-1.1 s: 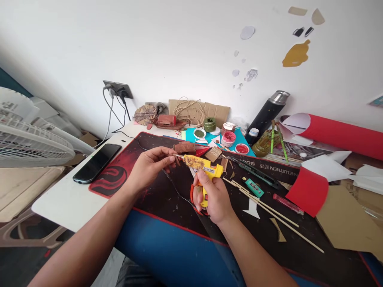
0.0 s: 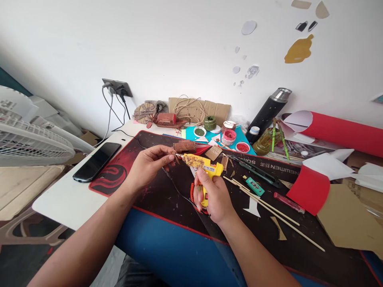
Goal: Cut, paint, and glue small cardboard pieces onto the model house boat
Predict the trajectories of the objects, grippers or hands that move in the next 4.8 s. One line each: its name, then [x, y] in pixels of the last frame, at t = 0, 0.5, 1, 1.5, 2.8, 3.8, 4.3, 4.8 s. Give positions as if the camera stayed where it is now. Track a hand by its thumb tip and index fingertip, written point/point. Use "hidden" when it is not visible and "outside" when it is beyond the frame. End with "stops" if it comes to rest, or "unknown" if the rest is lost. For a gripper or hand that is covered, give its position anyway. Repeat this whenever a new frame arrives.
left hand: [179, 156]/[176, 154] [178, 156]/[175, 154] [177, 155]/[174, 153] [176, 154]/[173, 153] [174, 154]/[171, 152] [173, 152]/[170, 152] stops

